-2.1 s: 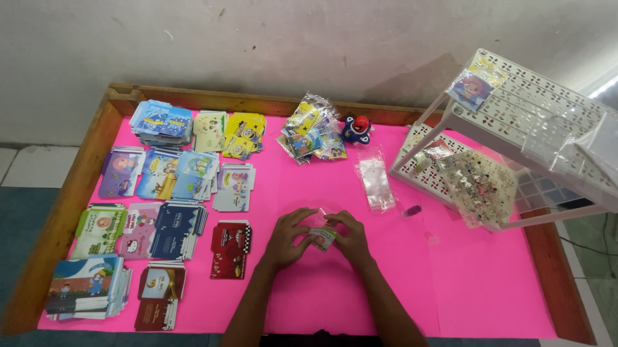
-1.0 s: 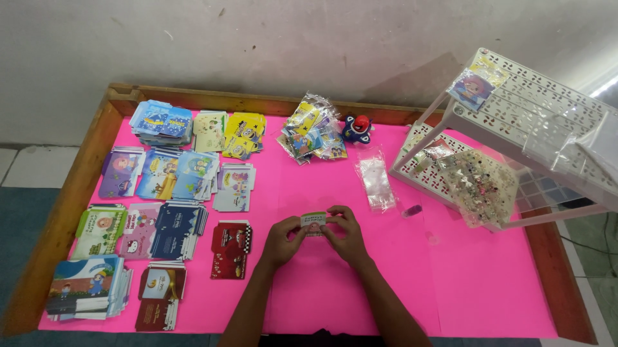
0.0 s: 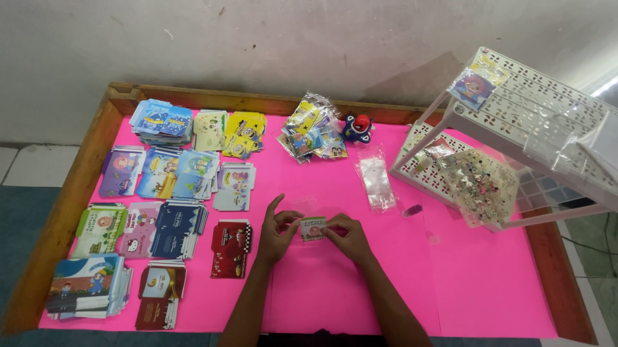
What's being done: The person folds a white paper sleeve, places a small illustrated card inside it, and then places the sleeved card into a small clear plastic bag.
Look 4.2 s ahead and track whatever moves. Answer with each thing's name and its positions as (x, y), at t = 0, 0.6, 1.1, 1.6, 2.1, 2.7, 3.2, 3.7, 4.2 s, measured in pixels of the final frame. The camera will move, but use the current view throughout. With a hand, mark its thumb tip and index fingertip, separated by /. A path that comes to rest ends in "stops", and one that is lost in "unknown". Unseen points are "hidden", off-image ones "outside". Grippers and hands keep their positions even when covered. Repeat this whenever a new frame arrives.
green illustrated card: (313, 228) (312, 233) (312, 231) (321, 217) (320, 202) (314, 206) (309, 213) (315, 221) (314, 217)
left hand: (297, 223)/(282, 195) (299, 220)/(303, 218) (304, 224)/(307, 223) (299, 220)/(303, 217) (304, 223)/(305, 221) (306, 225)/(306, 222) (305, 223)/(304, 229) (309, 229)/(311, 225) (309, 226)/(310, 220)
right hand: (322, 231)/(321, 228) (320, 233)/(320, 232) (321, 234)/(322, 232) (328, 222)/(329, 223) (325, 207)/(324, 212) (317, 211)/(317, 214) (315, 218)/(316, 220) (324, 215)/(325, 204) (314, 220)/(322, 202)

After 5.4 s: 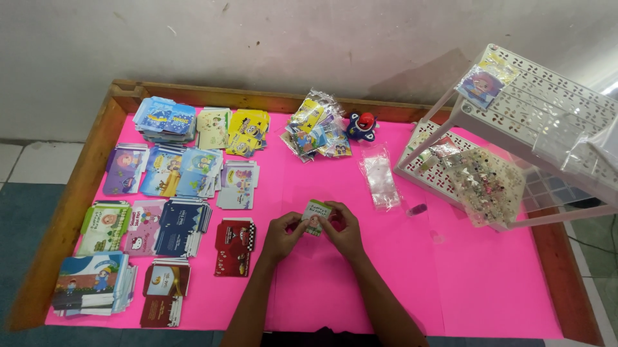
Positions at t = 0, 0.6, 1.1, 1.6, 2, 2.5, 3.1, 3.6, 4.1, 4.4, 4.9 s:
green illustrated card: (315, 217) (308, 227) (305, 233) (303, 227) (302, 226) (319, 169) (311, 112) (309, 111) (305, 119) stops
small clear plastic bag: (309, 231) (306, 233) (304, 235) (303, 228) (302, 227) (320, 170) (311, 112) (309, 111) (305, 119) stops
left hand: (310, 222)/(310, 224) (308, 219)/(309, 222) (307, 221)/(309, 220) (297, 216)/(300, 213) (297, 217)/(300, 214) (295, 214)/(299, 207) (300, 218)/(303, 213) stops
right hand: (317, 219)/(324, 201) (311, 226)/(315, 211) (312, 226)/(314, 219) (316, 223)/(316, 214) (312, 225)/(312, 226) (332, 175)/(331, 177) (315, 121)/(319, 125) (305, 129)/(308, 112) (301, 130)/(306, 118) (315, 136)/(314, 130) (324, 212)/(321, 206)

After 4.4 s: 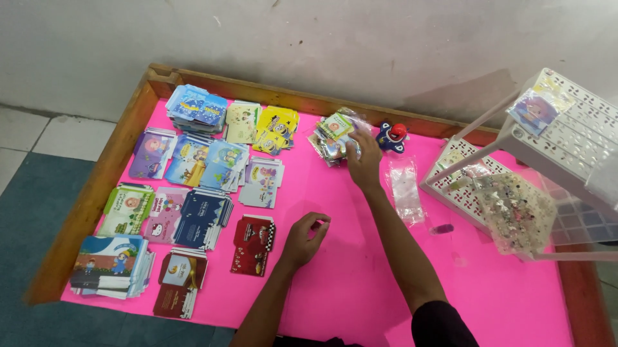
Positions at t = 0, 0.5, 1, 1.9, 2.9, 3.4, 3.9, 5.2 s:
white and cream paper sleeve: (241, 122) (241, 122) (241, 122) (241, 122) (242, 120) (244, 121) (282, 135) (340, 211)
left hand: (326, 223)/(331, 220) (328, 225)/(332, 221) (329, 226)/(334, 224) (331, 227)/(335, 227) (250, 138)/(245, 127) (236, 131)/(236, 120) (269, 130)/(276, 127) (337, 232)/(336, 229)
right hand: (349, 142)/(348, 136) (349, 221)/(346, 215) (350, 223)/(345, 218) (350, 223)/(343, 220) (350, 222)/(344, 219) (349, 223)/(344, 219) (349, 223)/(345, 217) (347, 232)/(344, 230)

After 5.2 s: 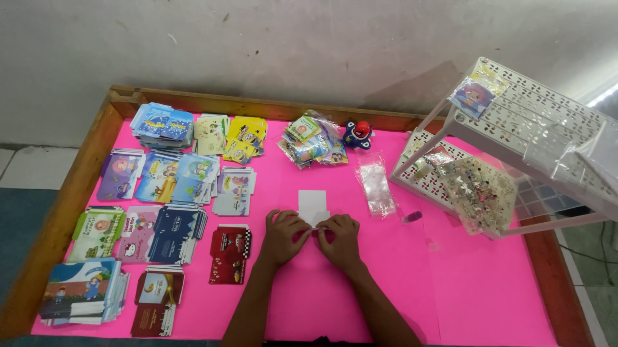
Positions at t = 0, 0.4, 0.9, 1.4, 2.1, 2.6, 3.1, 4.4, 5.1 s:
left hand: (310, 231)/(310, 229) (310, 230)/(311, 227) (310, 229)/(310, 228) (305, 230)/(308, 226) (308, 234)/(313, 226) (296, 227)/(302, 226) (294, 228)/(301, 227) (309, 231)/(304, 215) (300, 232)/(304, 213)

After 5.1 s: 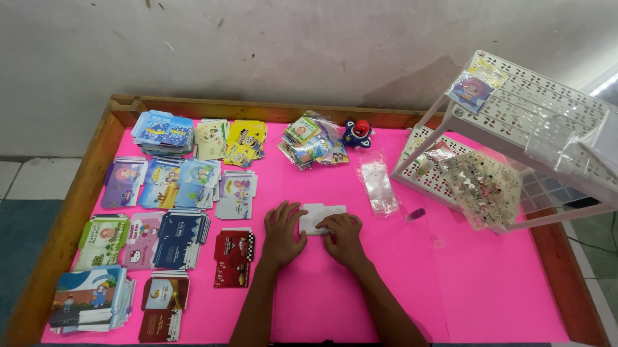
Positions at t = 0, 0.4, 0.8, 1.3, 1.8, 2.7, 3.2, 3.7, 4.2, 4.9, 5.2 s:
left hand: (303, 233)/(306, 214) (301, 228)/(301, 218) (300, 230)/(311, 218) (308, 231)/(311, 224) (311, 231)/(306, 216) (314, 231)/(304, 219) (312, 231)/(306, 222) (310, 229)/(307, 224) (310, 230)/(307, 225) (307, 230)/(306, 226) (308, 228)/(307, 221)
right hand: (330, 236)/(319, 229) (319, 232)/(317, 229) (317, 231)/(318, 226) (314, 232)/(318, 226) (328, 224)/(328, 213) (330, 221)/(336, 204) (320, 230)/(325, 214) (320, 232)/(315, 221) (320, 231)/(321, 212) (319, 230)/(313, 220) (317, 232)/(311, 220)

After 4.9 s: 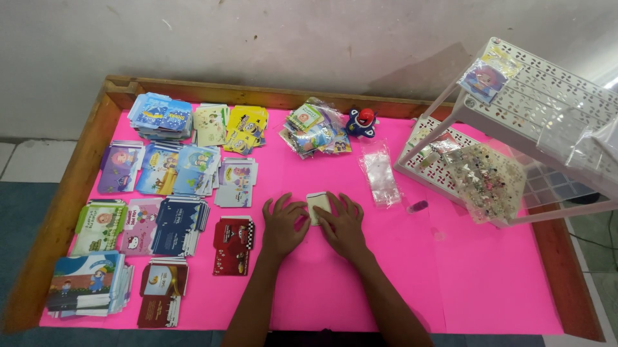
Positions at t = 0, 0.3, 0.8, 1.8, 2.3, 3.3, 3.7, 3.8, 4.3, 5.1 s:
left hand: (308, 220)/(306, 216) (309, 218)/(307, 210) (311, 219)/(306, 216) (313, 220)/(309, 211) (312, 220)/(309, 211) (312, 224)/(310, 213) (313, 223)/(311, 212) (313, 221)/(311, 212) (310, 217)/(308, 202) (307, 216)/(306, 210)
right hand: (320, 220)/(314, 210) (317, 222)/(312, 209) (316, 223)/(311, 209) (331, 218)/(328, 209) (333, 220)/(330, 211) (330, 222)/(325, 195) (333, 221)/(327, 193) (329, 220)/(326, 198) (321, 218)/(321, 209) (375, 202)/(382, 194)

